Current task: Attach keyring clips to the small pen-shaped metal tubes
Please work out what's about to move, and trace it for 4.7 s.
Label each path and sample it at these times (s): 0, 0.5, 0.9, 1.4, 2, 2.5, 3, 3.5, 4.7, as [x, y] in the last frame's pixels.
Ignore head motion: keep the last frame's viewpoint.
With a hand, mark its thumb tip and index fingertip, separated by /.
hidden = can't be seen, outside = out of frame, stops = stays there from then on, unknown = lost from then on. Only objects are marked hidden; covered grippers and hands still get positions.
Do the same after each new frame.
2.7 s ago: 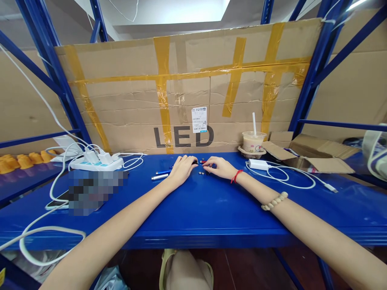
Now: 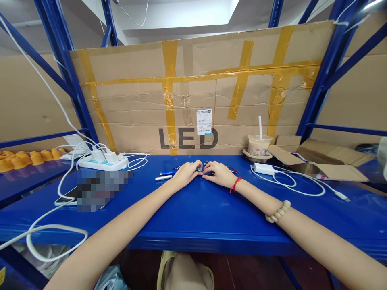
right hand: [202, 177]/[201, 176] [204, 175]/[204, 175] [205, 162]/[204, 163] [206, 163]/[205, 162] [209, 176]/[209, 172] [212, 165]/[210, 165] [209, 174]/[210, 175] [208, 174]/[209, 174] [201, 176]/[205, 178]

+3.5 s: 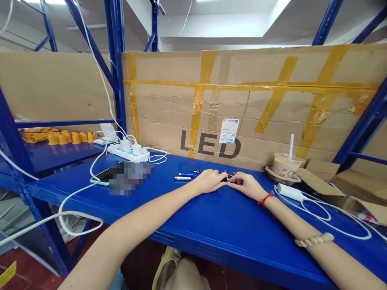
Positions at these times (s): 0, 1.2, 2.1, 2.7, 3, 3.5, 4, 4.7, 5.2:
left hand: [228, 183]/[224, 178] [227, 181]/[221, 178] [225, 176]/[220, 173] [228, 179]/[222, 175] [228, 179]/[222, 176] [228, 180]/[223, 176] [189, 144]/[188, 145] [151, 151]/[139, 148] [191, 156]/[185, 149]
right hand: [228, 183]/[229, 183] [222, 183]/[225, 187] [229, 170]/[227, 173] [233, 179]/[233, 180] [232, 179]/[232, 180] [231, 180]/[231, 182] [229, 180]/[229, 183] stops

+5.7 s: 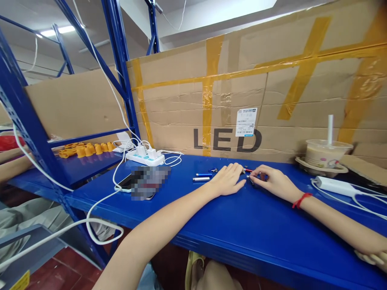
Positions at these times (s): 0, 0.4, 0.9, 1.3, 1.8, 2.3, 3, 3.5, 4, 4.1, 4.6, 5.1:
left hand: [246, 181]/[243, 175] [245, 175]/[241, 178] [249, 176]/[246, 177] [249, 177]/[250, 174] [247, 175]/[249, 174] [250, 177]/[252, 177] [249, 177]/[250, 177] [246, 175]/[249, 173] [243, 172]/[249, 170] [242, 172]/[248, 170] [248, 175]/[248, 180] [250, 180]/[249, 180]
right hand: [250, 178]/[251, 179] [250, 171]/[249, 173] [252, 171]/[252, 173] [252, 174]/[250, 175] [251, 173]/[249, 171] [254, 176]/[253, 176] [252, 176]/[254, 179] [252, 173]/[255, 179] [251, 171]/[251, 174] [252, 172]/[250, 169] [258, 174]/[253, 174] [254, 179]/[259, 183]

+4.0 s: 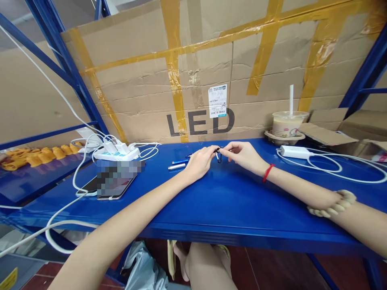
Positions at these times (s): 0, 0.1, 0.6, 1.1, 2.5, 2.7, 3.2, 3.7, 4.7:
left hand: [214, 154]/[220, 150] [213, 154]/[219, 151] [218, 155]/[219, 160] [220, 160]/[220, 160] [217, 154]/[218, 152] [218, 155]/[218, 153] [218, 156]/[218, 152] [217, 156]/[218, 152] [217, 155]/[223, 154]
right hand: [220, 151]/[222, 154] [221, 152]/[220, 149] [226, 153]/[223, 154] [223, 158]/[228, 162] [220, 149]/[220, 151] [220, 150]/[220, 153] [219, 151]/[219, 153] [220, 151]/[218, 153] [222, 154]/[224, 155]

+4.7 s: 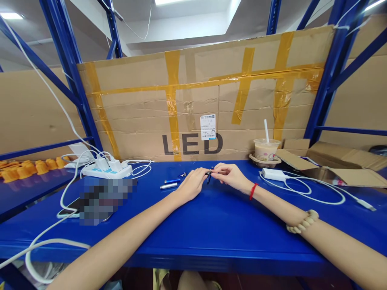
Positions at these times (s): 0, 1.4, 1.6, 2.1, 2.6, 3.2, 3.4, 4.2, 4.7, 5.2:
black cap with keyring clip: [209, 178] [210, 179] [209, 178] [211, 183] [208, 179] hidden hidden hidden [216, 178] [216, 177]
left hand: [207, 176]/[212, 175] [206, 177]/[210, 175] [205, 176]/[209, 174] [208, 180]/[212, 177] [204, 175]/[209, 173] [210, 182]/[214, 183] [212, 184]/[215, 185] [212, 185]/[215, 171] [208, 181]/[210, 168] [198, 168]/[200, 167]
right hand: [211, 176]/[213, 176] [209, 174]/[212, 179] [210, 173]/[211, 178] [211, 178]/[214, 182] [208, 173]/[213, 179] [209, 168]/[201, 180] [210, 168]/[208, 187] [206, 173]/[219, 187] [205, 176]/[209, 187] [207, 178]/[207, 185]

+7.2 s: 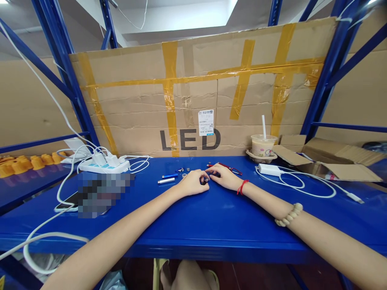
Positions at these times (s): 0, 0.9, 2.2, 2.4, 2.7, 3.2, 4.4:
black pen-shaped metal tube: [203, 179] [200, 170] [200, 169] [202, 171] [204, 173] hidden [200, 168]
left hand: [206, 184]/[209, 180] [206, 173]/[206, 167] [205, 171]/[205, 165] [206, 173]/[207, 169] [207, 176]/[207, 171] [207, 177]/[206, 174] [203, 171]/[201, 170]
right hand: [211, 176]/[204, 173] [208, 171]/[206, 172] [209, 167]/[210, 170] [208, 174]/[211, 175] [207, 177]/[209, 175] [209, 174]/[212, 175] [220, 169]/[219, 174]

